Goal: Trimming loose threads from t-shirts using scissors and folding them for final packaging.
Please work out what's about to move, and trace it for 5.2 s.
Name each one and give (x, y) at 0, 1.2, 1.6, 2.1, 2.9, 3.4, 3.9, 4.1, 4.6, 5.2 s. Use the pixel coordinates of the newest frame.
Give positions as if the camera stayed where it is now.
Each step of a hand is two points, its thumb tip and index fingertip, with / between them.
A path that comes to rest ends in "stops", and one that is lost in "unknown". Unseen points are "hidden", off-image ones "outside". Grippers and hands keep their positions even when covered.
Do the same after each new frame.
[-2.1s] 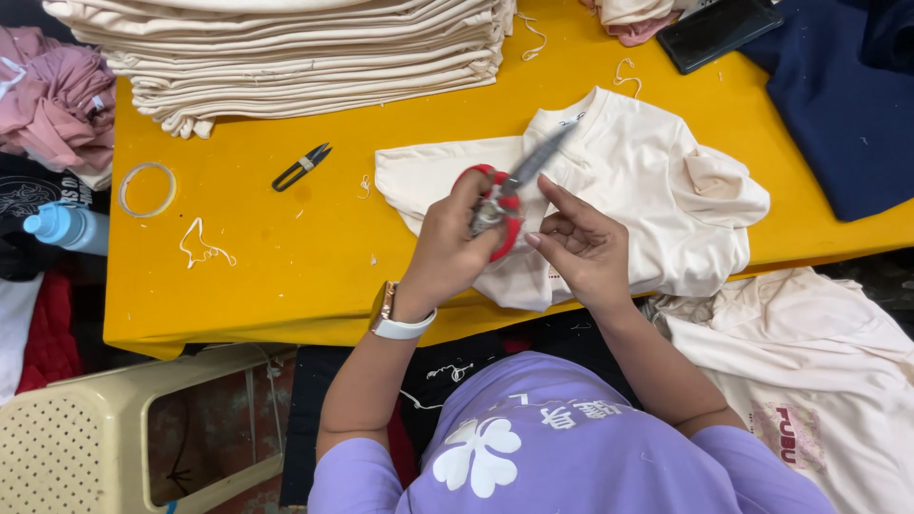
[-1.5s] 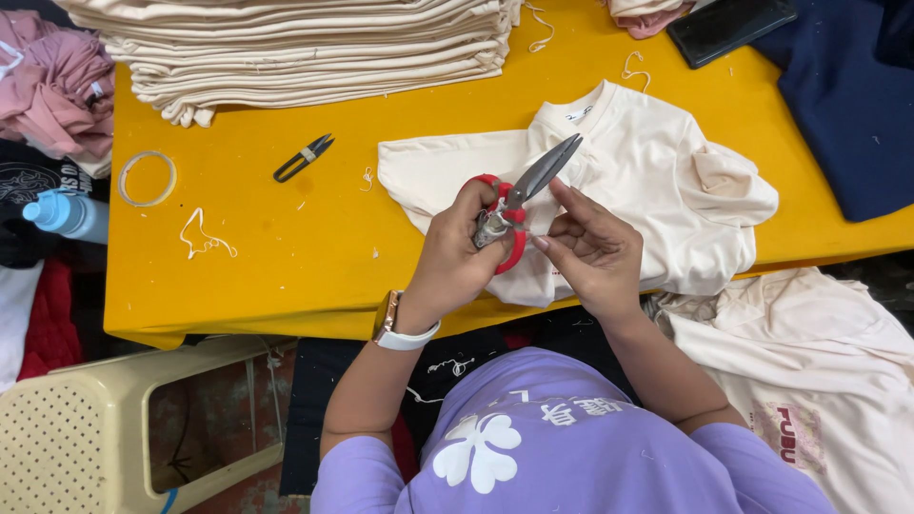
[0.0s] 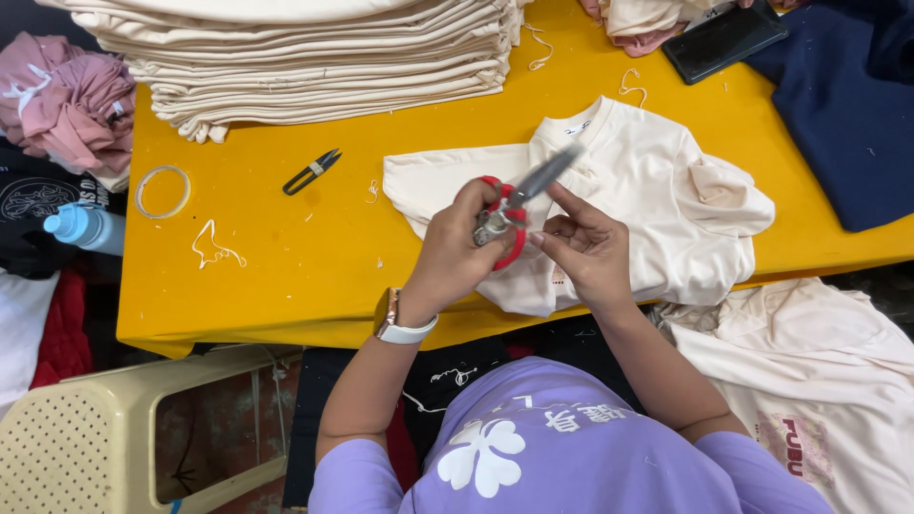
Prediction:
red-handled scissors: (511, 207) (457, 201) (462, 243) (468, 224) (503, 189) (525, 205) (518, 208) (462, 196) (448, 242) (453, 239)
left hand: (515, 235)/(500, 206) (460, 228)/(448, 207) (422, 273)/(444, 234) (467, 248)/(461, 224) (509, 223)/(498, 191) (518, 235)/(514, 205) (516, 235)/(508, 210) (462, 224)/(454, 199) (410, 268)/(430, 233) (452, 277)/(447, 243)

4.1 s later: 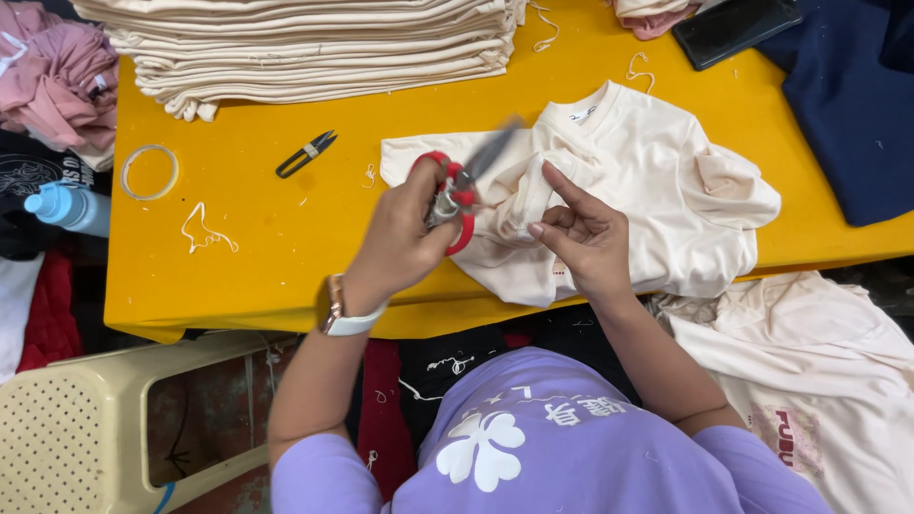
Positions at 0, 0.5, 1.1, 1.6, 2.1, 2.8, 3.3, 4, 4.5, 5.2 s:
red-handled scissors: (461, 187) (445, 233) (450, 230) (492, 254) (482, 236) (466, 221) (490, 237) (517, 204) (490, 247) (499, 247)
left hand: (460, 215)/(453, 190) (406, 259)/(426, 223) (449, 270)/(444, 235) (485, 294)/(479, 257) (517, 248)/(493, 238) (510, 237)/(481, 216) (519, 253)/(497, 239) (548, 223)/(524, 202) (524, 265)/(500, 244) (530, 265)/(510, 256)
right hand: (532, 228)/(551, 169) (525, 229)/(547, 169) (534, 222)/(559, 162) (533, 228)/(566, 165) (555, 203)/(568, 150) (566, 190)/(594, 133) (644, 175)/(676, 90) (594, 213)/(600, 142) (612, 207)/(613, 143) (587, 219)/(591, 156)

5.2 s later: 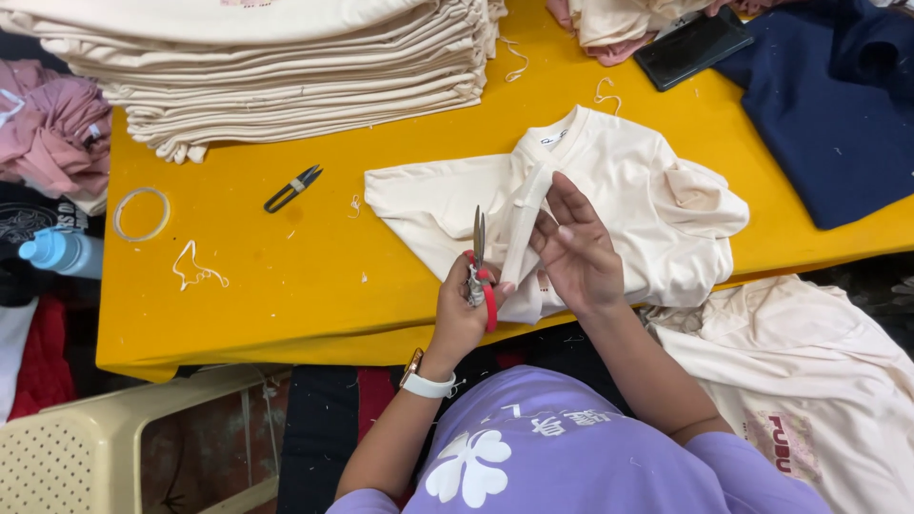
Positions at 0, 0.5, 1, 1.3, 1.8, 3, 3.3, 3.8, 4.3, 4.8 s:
red-handled scissors: (480, 268) (475, 264) (471, 283) (488, 278) (495, 280) (495, 273) (494, 271) (452, 189) (272, 250) (270, 263)
cream t-shirt: (588, 207) (585, 210) (582, 208) (582, 209) (580, 208) (581, 209) (582, 211) (578, 213) (509, 192) (532, 196)
left hand: (511, 283)/(491, 276) (506, 278)/(487, 269) (488, 309)/(470, 285) (494, 315)/(484, 291) (496, 317)/(493, 292) (493, 309)/(490, 282) (489, 305)/(493, 273) (471, 215)/(461, 165) (269, 263)/(248, 262) (650, 228)/(624, 168)
right hand: (559, 237)/(559, 178) (521, 242)/(529, 213) (516, 248)/(527, 212) (521, 253)/(535, 215) (524, 252)/(540, 214) (525, 251)/(542, 211) (524, 254)/(540, 213) (540, 227)/(552, 173) (707, 187)/(718, 193) (772, 185)/(790, 185)

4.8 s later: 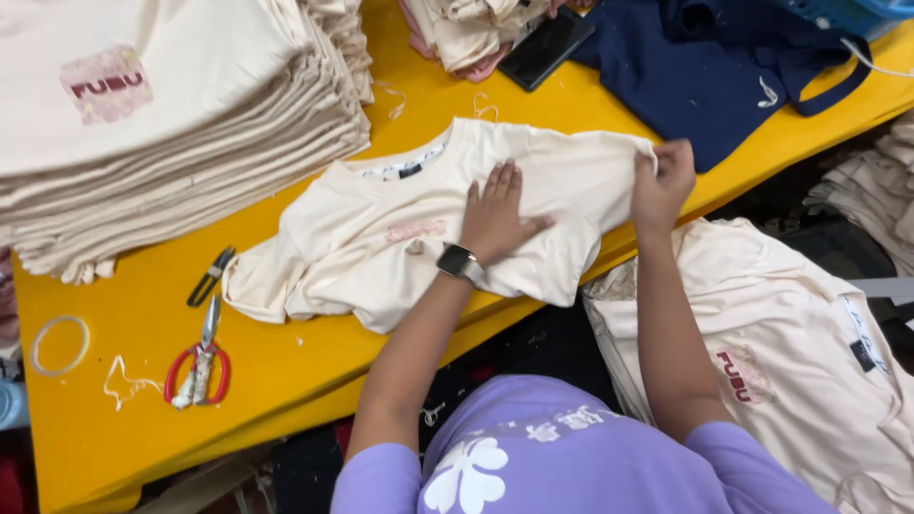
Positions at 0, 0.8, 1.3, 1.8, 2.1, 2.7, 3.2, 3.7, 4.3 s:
red-handled scissors: (201, 357) (201, 357) (201, 357) (201, 357) (201, 357) (201, 357) (185, 368) (155, 368) (445, 309)
cream t-shirt: (446, 221) (425, 233) (427, 233) (414, 232) (414, 235) (412, 251) stops
left hand: (556, 221)/(520, 173) (412, 288)/(424, 260) (439, 275)/(435, 268) (365, 279)/(366, 243) (364, 286)/(359, 247) (442, 323)/(411, 278) (215, 358)/(202, 345) (199, 395)/(154, 380) (456, 345)/(445, 314)
right hand: (648, 153)/(662, 149) (447, 289)/(452, 264) (554, 253)/(535, 242) (554, 226)/(540, 217) (566, 226)/(537, 218) (596, 215)/(583, 256) (539, 224)/(556, 123) (452, 254)/(466, 193) (483, 266)/(491, 227)

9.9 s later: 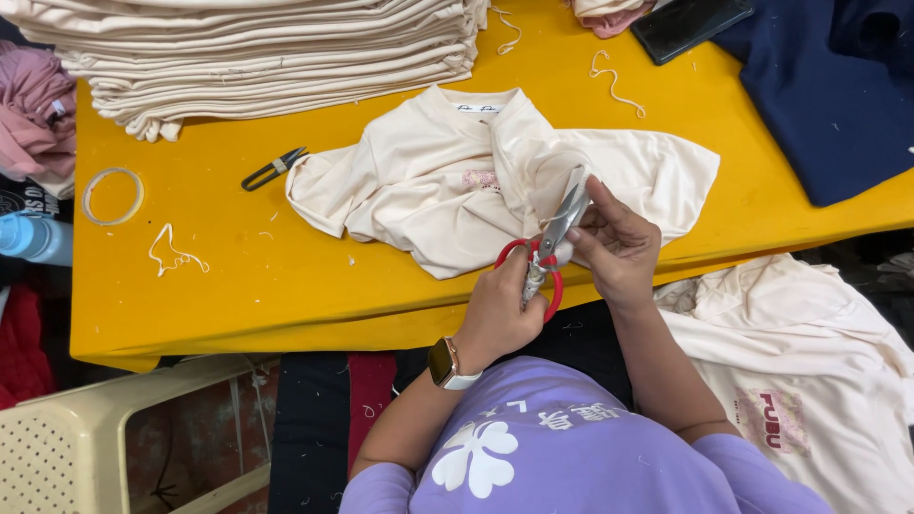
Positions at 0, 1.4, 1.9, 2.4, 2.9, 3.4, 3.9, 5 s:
red-handled scissors: (544, 253) (542, 259) (547, 256) (551, 254) (560, 247) (563, 248) (569, 244) (513, 256)
left hand: (536, 299)/(535, 272) (532, 301)/(532, 274) (539, 298)/(538, 274) (537, 295)/(541, 267) (549, 291)/(552, 263) (553, 292)/(553, 263) (556, 287)/(563, 254) (546, 281)/(530, 259)
right hand: (564, 234)/(593, 181) (568, 231)/(608, 173) (578, 227)/(615, 178) (595, 218)/(624, 183) (585, 225)/(619, 176) (592, 225)/(624, 174) (589, 232)/(636, 164) (585, 218)/(635, 148)

